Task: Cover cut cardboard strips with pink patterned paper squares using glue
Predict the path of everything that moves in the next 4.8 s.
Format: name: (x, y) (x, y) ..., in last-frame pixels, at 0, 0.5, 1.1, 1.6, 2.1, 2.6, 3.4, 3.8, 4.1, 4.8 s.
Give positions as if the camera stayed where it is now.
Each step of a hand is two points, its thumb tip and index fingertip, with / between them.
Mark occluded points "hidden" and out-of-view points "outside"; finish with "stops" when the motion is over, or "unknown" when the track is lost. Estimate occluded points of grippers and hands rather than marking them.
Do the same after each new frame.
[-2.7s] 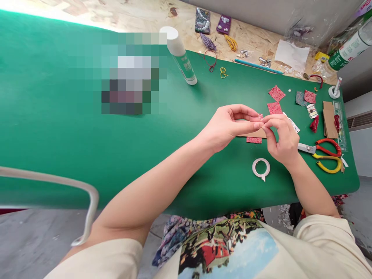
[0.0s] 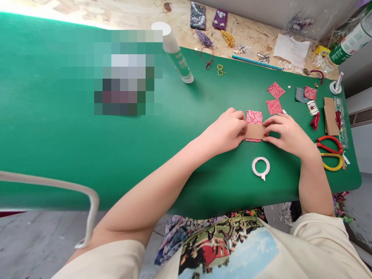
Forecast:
plain brown cardboard strip: (252, 132) (253, 133) (253, 134) (252, 131) (253, 126) (254, 118) (255, 115) (255, 120) (254, 122) (253, 132)
left hand: (241, 134)/(243, 136) (239, 136)/(244, 137) (240, 135)/(244, 138) (239, 132)/(243, 134) (240, 127)/(245, 126) (240, 120)/(248, 115) (244, 118)/(248, 116) (243, 122)/(247, 121) (241, 124)/(247, 123) (240, 135)/(244, 132)
right hand: (264, 137)/(264, 138) (264, 139)/(266, 141) (263, 139)/(265, 141) (263, 137)/(263, 137) (265, 129)/(263, 132) (267, 126)/(263, 124) (267, 119)/(257, 117) (265, 124)/(256, 123) (263, 127)/(256, 128) (263, 136)/(255, 136)

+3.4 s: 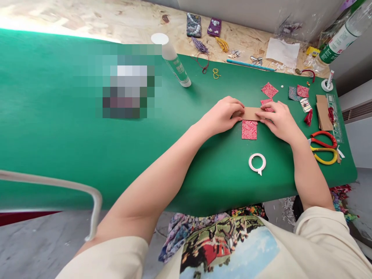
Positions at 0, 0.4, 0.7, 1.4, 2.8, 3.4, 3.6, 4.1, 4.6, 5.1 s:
plain brown cardboard strip: (249, 114) (249, 118) (248, 121) (247, 130) (220, 90) stops
cardboard strip covered with pink patterned paper: (249, 127) (249, 127) (249, 127) (249, 127) (249, 127) (248, 122) (249, 117) stops
left hand: (239, 117)/(243, 116) (239, 121)/(243, 121) (236, 123)/(243, 122) (236, 133)/(240, 130) (247, 135)/(249, 104) (250, 132)/(252, 102) (251, 118)/(246, 100) (257, 116)/(246, 112) stops
right hand: (261, 118)/(253, 116) (260, 122)/(251, 122) (259, 125)/(252, 126) (258, 134)/(251, 134) (255, 117)/(254, 114) (249, 115)/(256, 103) (250, 111)/(257, 99) (250, 114)/(256, 100) (252, 112)/(258, 102) (251, 113)/(258, 103)

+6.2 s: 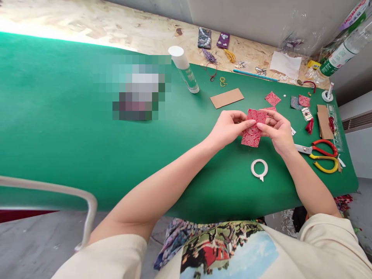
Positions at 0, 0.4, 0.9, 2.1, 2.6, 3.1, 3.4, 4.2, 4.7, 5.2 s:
plain brown cardboard strip: (227, 98) (227, 98) (227, 98) (230, 97) (243, 109) (248, 131) (248, 131) (247, 131) (249, 136) (249, 137)
cardboard strip covered with pink patterned paper: (253, 128) (256, 127) (257, 128) (248, 135) (249, 138) stops
left hand: (265, 124)/(248, 127) (264, 124)/(249, 125) (262, 123)/(253, 122) (229, 110)/(230, 98) (235, 118)/(239, 98) (243, 135)/(241, 135) (241, 134)/(240, 136) (240, 133)/(239, 138) (240, 137)/(243, 137) (240, 137)/(247, 133)
right hand: (255, 123)/(259, 111) (257, 121)/(261, 110) (261, 118)/(265, 110) (249, 148)/(250, 128) (258, 128)/(257, 115) (257, 138)/(250, 132) (255, 139)/(250, 135) (256, 136)/(251, 134) (258, 139)/(252, 136) (257, 141)/(248, 129)

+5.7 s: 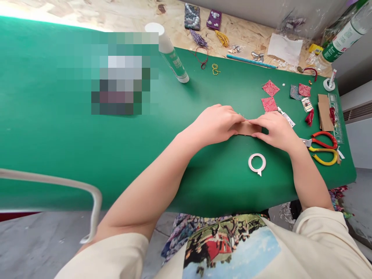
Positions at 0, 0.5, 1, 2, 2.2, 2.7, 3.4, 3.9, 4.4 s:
plain brown cardboard strip: (246, 129) (246, 128) (245, 129) (246, 121) (245, 120) (245, 122) (245, 125) stops
left hand: (234, 130)/(242, 126) (236, 128)/(241, 125) (235, 129)/(243, 123) (236, 123)/(242, 116) (235, 123)/(244, 114) (237, 126)/(245, 110) (235, 128)/(244, 115) stops
right hand: (253, 133)/(246, 124) (255, 132)/(246, 121) (253, 132)/(246, 123) (256, 125)/(250, 122) (253, 126)/(249, 125) (254, 128)/(249, 121) (254, 130)/(247, 122) stops

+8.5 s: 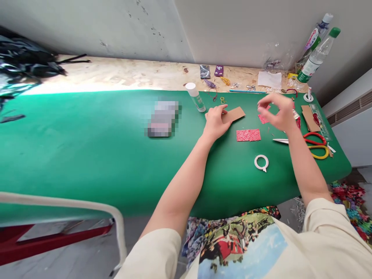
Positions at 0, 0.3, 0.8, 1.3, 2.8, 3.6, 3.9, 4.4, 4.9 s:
cardboard strip covered with pink patterned paper: (248, 135) (248, 136) (249, 130) (249, 124) (248, 126) (235, 113) (232, 112) (241, 120) (251, 142)
left hand: (230, 123)/(228, 108) (231, 121)/(228, 110) (248, 131)/(248, 121) (247, 127)/(251, 126) (244, 124)/(237, 117) (228, 112)/(216, 106) (226, 111)/(215, 106) (234, 116)/(226, 111) (246, 134)/(247, 130)
right hand: (254, 115)/(255, 112) (254, 142)/(253, 129) (255, 131)/(254, 121) (254, 119)/(257, 114) (245, 136)/(241, 120) (250, 129)/(252, 110) (245, 135)/(245, 115) (253, 118)/(254, 116) (271, 106)/(270, 104)

